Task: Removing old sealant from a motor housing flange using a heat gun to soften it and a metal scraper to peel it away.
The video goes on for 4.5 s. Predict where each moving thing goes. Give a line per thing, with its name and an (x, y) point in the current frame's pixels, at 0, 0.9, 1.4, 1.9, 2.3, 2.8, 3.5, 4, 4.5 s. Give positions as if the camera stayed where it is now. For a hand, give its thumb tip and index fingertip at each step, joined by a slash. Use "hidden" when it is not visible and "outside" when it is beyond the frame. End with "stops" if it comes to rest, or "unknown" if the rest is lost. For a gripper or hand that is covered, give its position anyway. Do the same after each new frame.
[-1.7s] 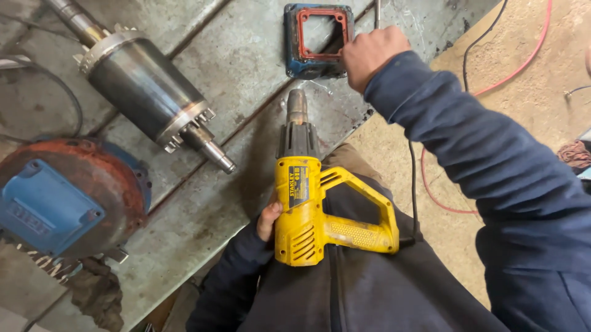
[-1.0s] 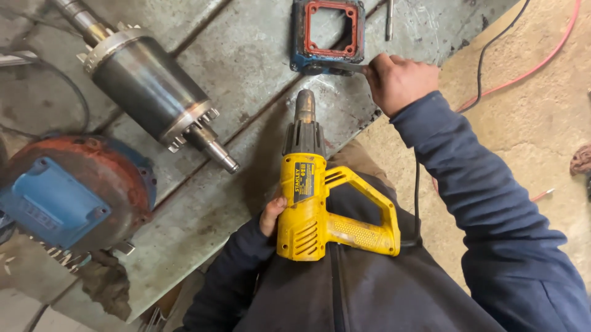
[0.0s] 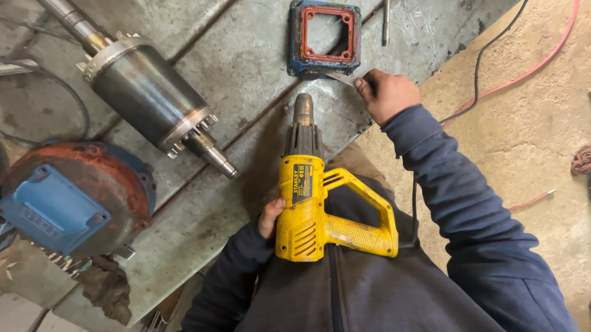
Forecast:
yellow Stanley heat gun: (303, 193) (302, 192) (291, 204) (290, 206) (289, 206) (288, 203) (285, 202) (287, 203) (294, 201)
metal scraper knife with dark handle: (356, 83) (336, 59) (347, 108) (342, 111) (339, 110) (332, 117) (433, 96) (434, 123) (409, 129)
left hand: (284, 199)/(309, 192) (283, 200)/(313, 192) (268, 215)/(299, 198) (266, 224)/(300, 193) (267, 222)/(295, 190) (266, 221)/(299, 192) (266, 218)/(289, 195) (265, 217)/(288, 201) (273, 217)/(298, 191)
right hand: (356, 82)/(366, 84) (339, 62)/(346, 55) (345, 108)/(336, 108) (342, 105)/(331, 115) (340, 104)/(327, 114) (333, 116)/(321, 128) (431, 101)/(434, 96) (431, 120)/(433, 110) (411, 127)/(406, 138)

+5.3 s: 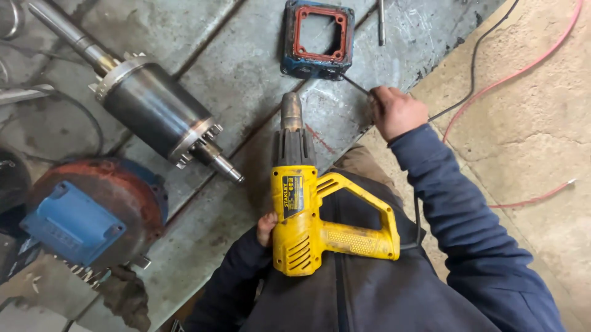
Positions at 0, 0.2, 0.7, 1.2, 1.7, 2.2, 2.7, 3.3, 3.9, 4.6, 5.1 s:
yellow Stanley heat gun: (296, 203) (296, 203) (296, 202) (294, 203) (307, 198) (306, 200) (303, 203) (306, 217) (320, 216) (320, 221) (318, 208)
metal scraper knife with dark handle: (371, 95) (370, 86) (345, 87) (349, 93) (343, 65) (332, 65) (336, 60) (343, 55) (320, 40) (315, 61) (371, 89)
left hand: (275, 218)/(299, 207) (275, 216)/(302, 204) (274, 214)/(303, 203) (271, 214)/(299, 205) (289, 205)/(313, 196) (284, 209)/(310, 196) (282, 211)/(312, 199) (283, 232)/(313, 203) (304, 234)/(324, 205) (306, 240)/(318, 208) (303, 225)/(323, 206)
right hand: (370, 97)/(373, 95) (372, 89)/(376, 89) (356, 99)/(354, 89) (355, 105)/(350, 89) (344, 68)/(347, 60) (331, 70)/(340, 60) (338, 69)/(343, 58) (340, 64)/(348, 58) (318, 57)/(327, 51) (314, 60)/(322, 55) (376, 103)/(364, 85)

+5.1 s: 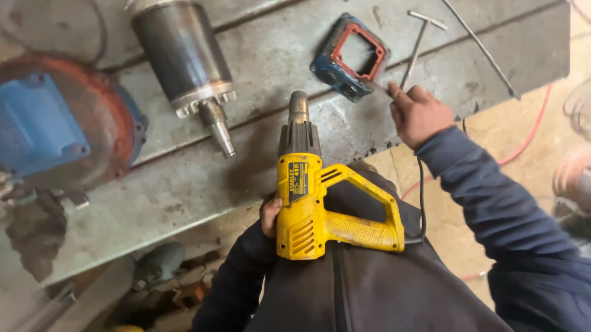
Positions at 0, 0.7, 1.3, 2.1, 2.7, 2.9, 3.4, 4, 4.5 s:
yellow Stanley heat gun: (301, 190) (304, 187) (312, 181) (307, 181) (310, 180) (308, 180) (308, 184) (344, 206) (337, 219)
metal scraper knife with dark handle: (392, 94) (378, 93) (382, 89) (379, 91) (379, 84) (383, 77) (436, 86) (476, 131) (463, 142)
left hand: (281, 201)/(305, 191) (283, 192)/(303, 191) (289, 182)/(317, 181) (286, 182)/(307, 180) (288, 182)/(312, 178) (287, 182)/(310, 178) (288, 187)/(310, 188) (329, 218)/(345, 197) (322, 235)/(339, 216)
right hand: (392, 108)/(388, 88) (386, 106)/(379, 77) (384, 104)/(383, 73) (385, 107)/(383, 75) (386, 92)/(380, 65) (387, 82)/(380, 58) (430, 97)/(437, 77) (482, 125)/(469, 132) (465, 142)/(460, 142)

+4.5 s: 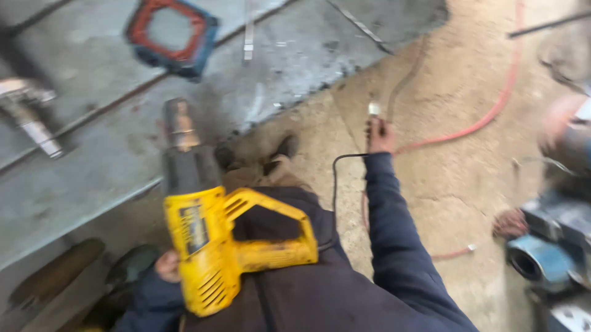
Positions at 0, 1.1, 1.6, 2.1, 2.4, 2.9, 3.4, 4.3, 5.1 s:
yellow Stanley heat gun: (203, 229) (172, 223) (163, 252) (166, 246) (178, 246) (151, 213) (137, 212) (136, 213) (145, 210)
metal scraper knife with dark handle: (374, 118) (181, 42) (192, 97) (292, 187) (297, 208) (261, 167) (262, 132) (257, 146) (244, 152)
square blue and red housing flange: (172, 33) (212, 43) (203, 91) (240, 90) stops
left hand: (176, 250)/(212, 224) (150, 237)/(183, 221) (136, 267)/(176, 239) (134, 255)/(179, 235) (147, 251)/(188, 230) (122, 220)/(168, 192) (105, 218)/(162, 189) (103, 220)/(160, 185) (111, 217)/(161, 181)
right hand: (375, 118)/(371, 119) (163, 50)/(198, 46) (181, 111)/(191, 91) (283, 194)/(283, 168) (299, 221)/(292, 204) (258, 165)/(265, 167) (253, 128)/(261, 134) (252, 137)/(259, 146) (242, 149)/(248, 150)

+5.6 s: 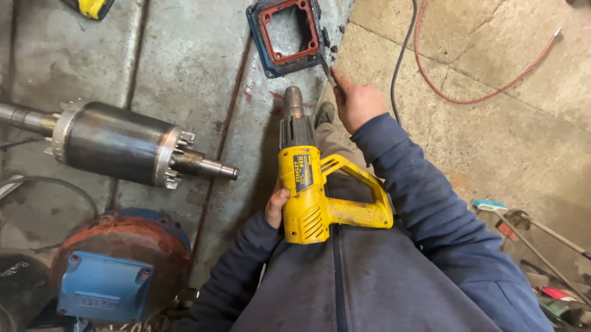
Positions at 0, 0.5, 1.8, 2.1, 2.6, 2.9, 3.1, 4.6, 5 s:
yellow Stanley heat gun: (303, 180) (306, 181) (298, 186) (308, 193) (322, 194) (313, 194) (296, 194) (292, 197) (286, 200)
metal scraper knife with dark handle: (335, 87) (330, 89) (379, 37) (356, 33) (348, 35) (279, 2) (273, 1) (260, 112) (256, 117)
square blue and red housing flange: (287, 35) (287, 35) (287, 35) (287, 35) (287, 35) (287, 35) (250, 40) (218, 44) (218, 44)
left hand: (286, 191)/(303, 170) (289, 195)/(306, 169) (283, 202)/(301, 191) (296, 209)/(309, 195) (318, 214)/(325, 196) (306, 215)/(311, 180) (289, 216)/(290, 177) (280, 214)/(300, 188) (276, 217)/(294, 190)
right hand: (336, 91)/(332, 69) (332, 94)/(329, 72) (370, 37)/(370, 18) (349, 45)/(352, 27) (336, 39)/(336, 23) (268, 20)/(282, 16) (260, 16)/(287, 25) (265, 118)/(246, 99) (264, 124)/(246, 107)

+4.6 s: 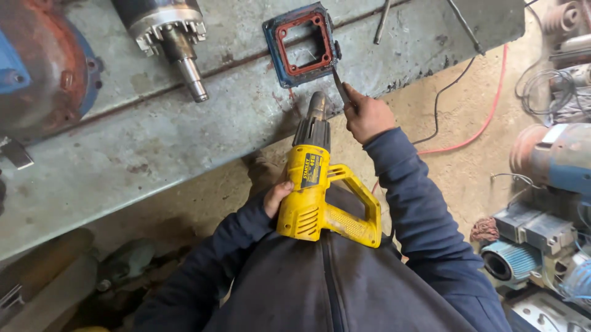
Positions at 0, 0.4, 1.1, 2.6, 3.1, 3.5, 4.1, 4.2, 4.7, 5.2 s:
yellow Stanley heat gun: (308, 179) (303, 177) (302, 179) (293, 178) (291, 178) (292, 176) (292, 174) (292, 175) (284, 169) (302, 171)
metal scraper knife with dark handle: (346, 99) (335, 100) (336, 102) (347, 101) (348, 97) (336, 99) (335, 96) (335, 99) (328, 97) (349, 95)
left hand: (291, 183)/(316, 179) (286, 184)/(310, 176) (283, 186)/(306, 182) (277, 186)/(297, 172) (276, 186)/(295, 171) (274, 184)/(295, 177) (274, 181)/(297, 170) (272, 182)/(296, 170) (266, 175)/(286, 172) (282, 175)/(307, 175)
right hand: (348, 105)/(345, 82) (337, 109)/(335, 87) (341, 108)/(338, 86) (347, 111)/(344, 88) (345, 109)/(346, 84) (337, 108)/(335, 87) (340, 109)/(338, 89) (341, 108)/(339, 87) (334, 111)/(333, 88) (350, 107)/(345, 86)

